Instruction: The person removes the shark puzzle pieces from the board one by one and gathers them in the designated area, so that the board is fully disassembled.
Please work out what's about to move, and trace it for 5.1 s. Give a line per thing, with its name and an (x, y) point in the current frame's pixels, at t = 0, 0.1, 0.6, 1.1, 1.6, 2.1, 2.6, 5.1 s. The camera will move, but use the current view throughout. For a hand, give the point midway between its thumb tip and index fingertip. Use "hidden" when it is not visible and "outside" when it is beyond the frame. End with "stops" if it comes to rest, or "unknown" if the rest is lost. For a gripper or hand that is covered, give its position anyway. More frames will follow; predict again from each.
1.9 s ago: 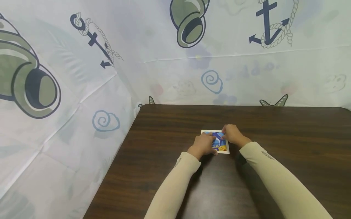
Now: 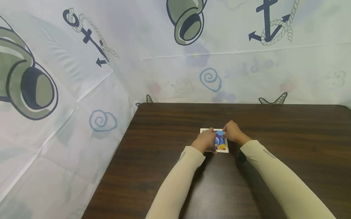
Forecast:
light blue corner puzzle piece: (220, 133) (220, 133) (220, 133) (220, 133) (220, 133) (219, 132) (220, 131) (272, 138)

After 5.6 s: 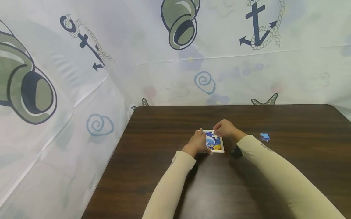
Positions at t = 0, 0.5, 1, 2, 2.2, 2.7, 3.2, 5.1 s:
dark blue edge puzzle piece: (210, 134) (210, 134) (210, 134) (210, 134) (210, 134) (208, 135) (209, 134) (246, 138)
left hand: (204, 143) (204, 143) (204, 143) (205, 145) (208, 147) (210, 148) (210, 148) (206, 148)
right hand: (210, 132) (208, 132) (210, 132) (206, 136) (206, 136) (205, 136) (207, 133) (237, 133)

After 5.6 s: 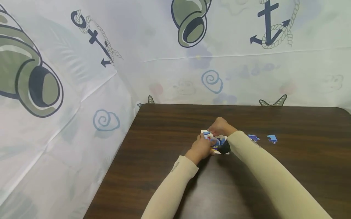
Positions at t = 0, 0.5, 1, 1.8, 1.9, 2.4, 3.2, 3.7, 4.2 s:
blue and white corner puzzle piece: (207, 133) (207, 133) (207, 135) (206, 135) (206, 135) (206, 135) (235, 136) stops
left hand: (211, 147) (210, 147) (207, 144) (210, 148) (211, 148) (211, 147) (209, 147) (202, 145) (197, 153)
right hand: (204, 130) (204, 130) (202, 133) (204, 132) (205, 132) (203, 133) (231, 133) (233, 135) (230, 134)

